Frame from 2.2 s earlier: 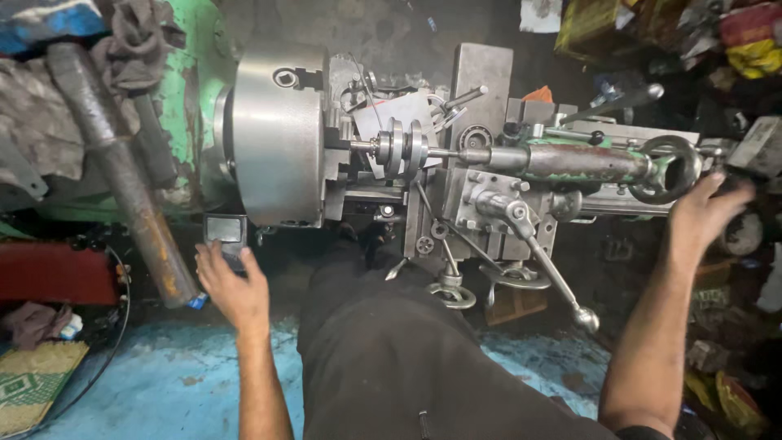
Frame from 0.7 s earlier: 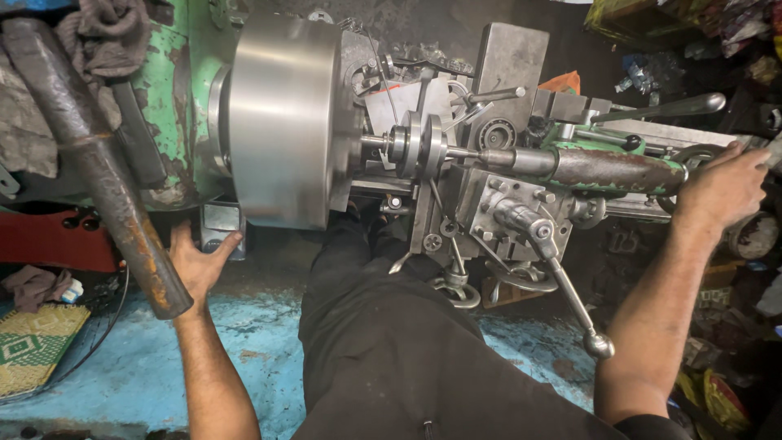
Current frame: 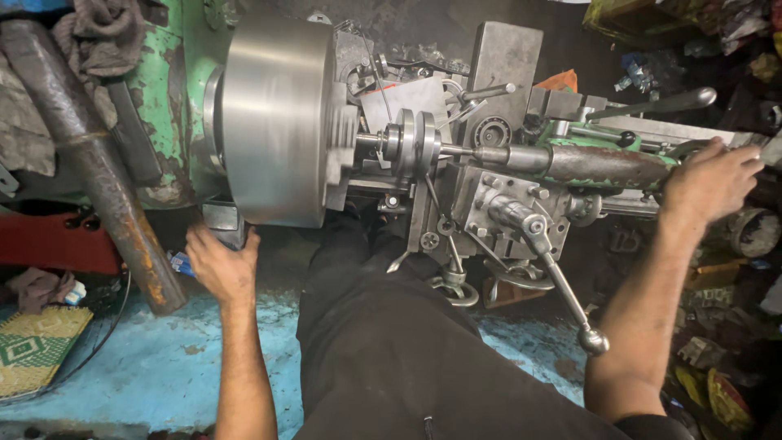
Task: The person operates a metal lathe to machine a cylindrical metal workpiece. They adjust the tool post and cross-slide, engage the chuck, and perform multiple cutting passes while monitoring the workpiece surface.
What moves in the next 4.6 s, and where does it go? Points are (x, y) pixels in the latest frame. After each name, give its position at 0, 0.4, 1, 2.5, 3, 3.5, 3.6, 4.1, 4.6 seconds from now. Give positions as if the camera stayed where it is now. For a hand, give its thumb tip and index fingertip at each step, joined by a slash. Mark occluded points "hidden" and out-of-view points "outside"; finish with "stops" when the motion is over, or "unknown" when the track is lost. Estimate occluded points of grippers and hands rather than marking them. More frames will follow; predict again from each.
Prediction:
left hand: (254, 231)/(201, 221) (253, 231)/(199, 217) (253, 229)/(199, 216) (232, 153)/(213, 88) (230, 92)/(237, 34) (232, 92)/(246, 36) (233, 92)/(246, 33) (228, 95)/(254, 50) (229, 94)/(254, 49)
right hand: (719, 144)/(763, 147) (698, 138)/(714, 146) (657, 112)/(656, 119) (663, 126)/(658, 118) (663, 129)/(657, 123) (663, 135)/(661, 123) stops

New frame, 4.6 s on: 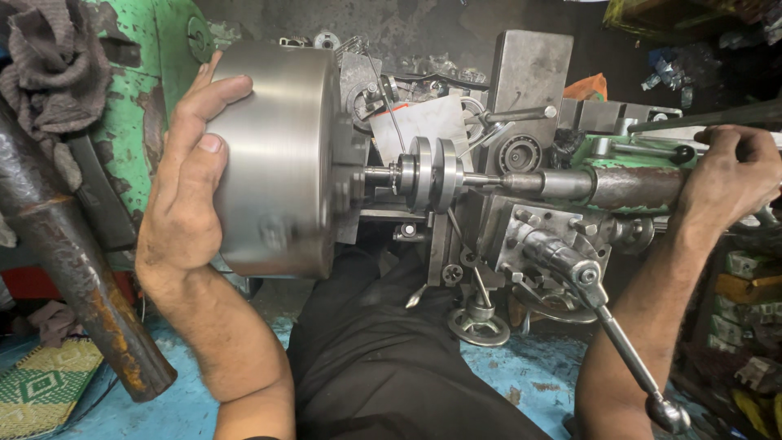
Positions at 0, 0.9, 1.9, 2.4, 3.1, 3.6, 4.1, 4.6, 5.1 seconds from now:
blue-headed hammer with metal handle: (46, 214) (46, 214) (46, 214) (46, 214) (46, 214) (46, 214) (46, 214) (58, 226) (413, 363)
round steel lathe chuck: (279, 159) (278, 160) (275, 159) (272, 158) (272, 159) (275, 166) (290, 159) (272, 191) (272, 191)
left hand: (211, 140)/(241, 84) (209, 144)/(236, 82) (287, 264)/(264, 261) (220, 207)/(189, 178) (212, 199)/(221, 198) (229, 226)/(246, 231) (253, 225)/(269, 233) (79, 310)/(156, 258) (272, 334)/(283, 290)
right hand: (727, 146)/(715, 134) (724, 143)/(717, 128) (721, 143)/(718, 125) (724, 139)/(715, 127) (718, 141)/(713, 130) (710, 131)/(711, 125) (700, 125)/(710, 115) outside (455, 283)/(370, 289)

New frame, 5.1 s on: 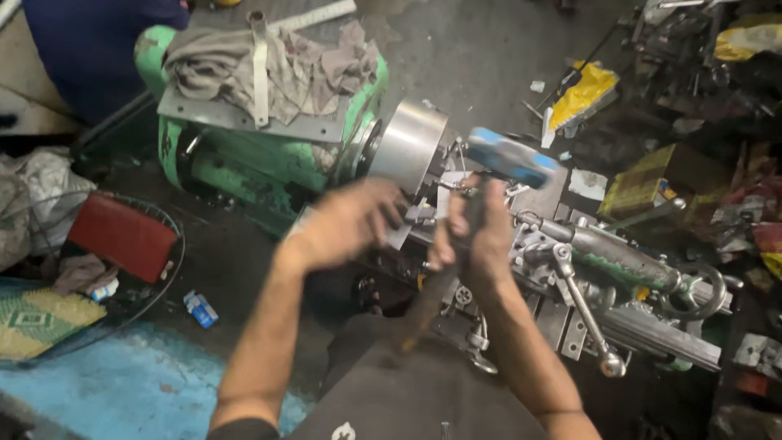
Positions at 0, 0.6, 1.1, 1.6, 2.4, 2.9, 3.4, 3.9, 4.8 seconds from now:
blue-headed hammer with metal handle: (464, 232) (678, 274) (535, 193) (563, 124) (365, 128) (298, 112) stops
flat silver metal strip: (260, 73) (253, 93) (453, 219) (457, 215) (246, 85) (280, 90) (280, 90) (280, 90) hidden
left hand: (368, 229)/(390, 201) (261, 132)/(263, 140) (443, 244)/(449, 256) (448, 245)/(452, 256) (237, 96)/(237, 76) (174, 134)/(176, 121) (315, 235)/(297, 221) (296, 231)/(284, 225) (301, 244)/(276, 225)
right hand: (500, 185)/(454, 187) (664, 243)/(654, 217) (501, 194)/(508, 192) (581, 92)/(578, 90) (340, 95)/(356, 61) (519, 159)/(514, 130) (733, 297)/(727, 289) (688, 253)/(697, 259) (679, 271)/(675, 260)

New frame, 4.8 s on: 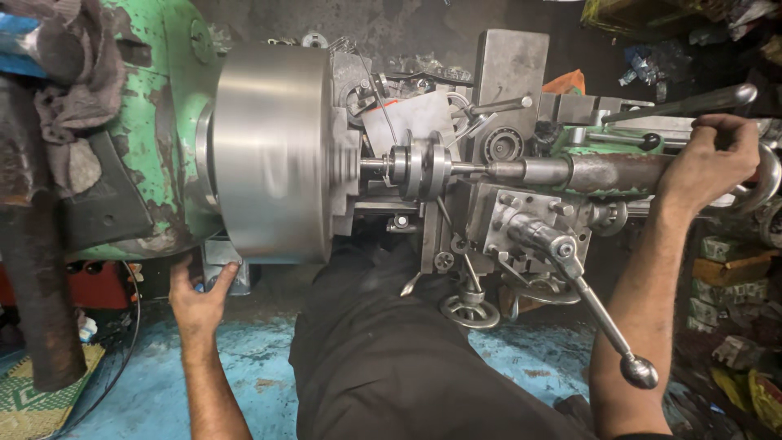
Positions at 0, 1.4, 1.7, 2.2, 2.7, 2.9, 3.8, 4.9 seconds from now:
left hand: (233, 265)/(191, 254) (262, 263)/(201, 256) (258, 262)/(201, 256) (278, 250)/(234, 238) (330, 227)/(322, 213) (331, 223)/(325, 211) (334, 225)/(329, 216) (332, 230)/(328, 222)
right hand: (706, 140)/(702, 126) (698, 137)/(694, 120) (697, 138)/(692, 121) (693, 131)/(690, 119) (696, 133)/(694, 117) (695, 132)/(693, 117) (697, 139)/(689, 123) (699, 144)/(691, 131)

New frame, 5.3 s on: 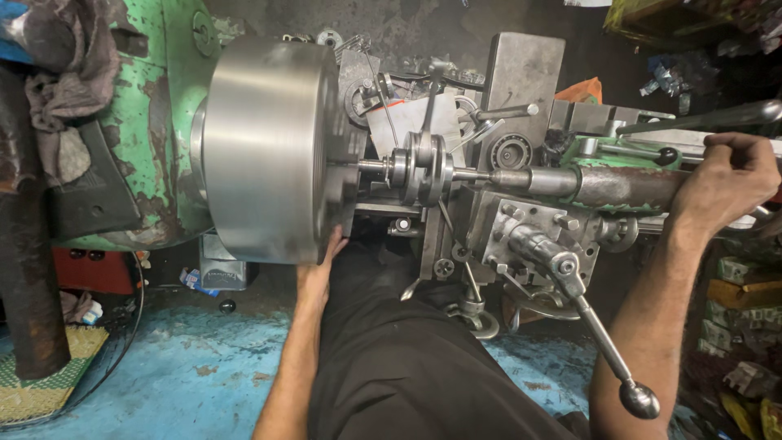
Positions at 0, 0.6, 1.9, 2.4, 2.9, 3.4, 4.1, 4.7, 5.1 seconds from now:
left hand: (337, 235)/(328, 227) (350, 247)/(335, 240) (258, 248)/(195, 254) (257, 247)/(195, 252) (258, 246)/(196, 251) (258, 247)/(195, 253) (249, 266)/(237, 241) (263, 230)/(253, 204) (269, 228)/(250, 221)
right hand: (720, 162)/(711, 146) (720, 163)/(711, 150) (722, 166)/(714, 152) (723, 167)/(716, 151) (724, 166)/(715, 152) (725, 165)/(716, 151) (719, 156)/(711, 138) outside outside/(258, 391)

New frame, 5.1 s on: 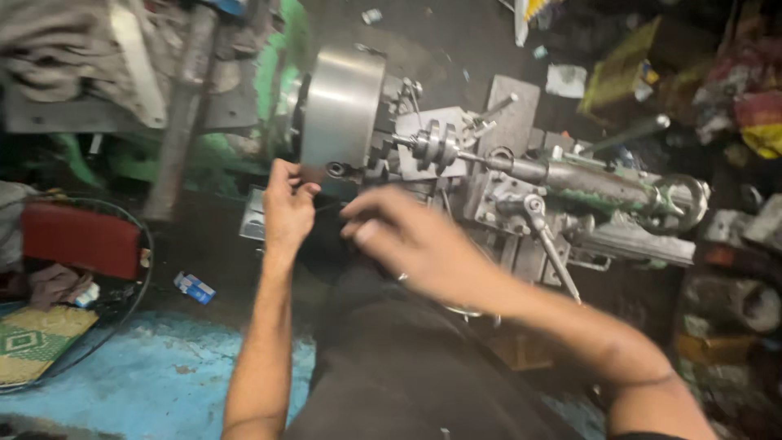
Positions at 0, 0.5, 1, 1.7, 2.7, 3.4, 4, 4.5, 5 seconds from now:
blue-headed hammer with metal handle: (186, 98) (190, 95) (260, 82) (584, 151) outside (404, 97) (207, 90) stops
flat silver metal strip: (137, 61) (137, 61) (146, 43) (419, 186) (433, 179) (146, 132) (153, 69) stops
left hand: (313, 183)/(302, 173) (199, 191)/(220, 166) (180, 72)/(158, 84) (422, 214)/(424, 215) (431, 211)/(438, 212) (147, 162)/(159, 158) (108, 104)/(104, 83) (282, 225)/(255, 208) (274, 216)/(252, 209)
right hand: (352, 227)/(339, 208) (180, 155)/(194, 172) (247, 91)/(248, 74) (559, 146)/(560, 142) (579, 9)/outside (375, 93)/(361, 9) (352, 125)/(334, 60) (714, 219)/(715, 211) (706, 192)/(702, 189)

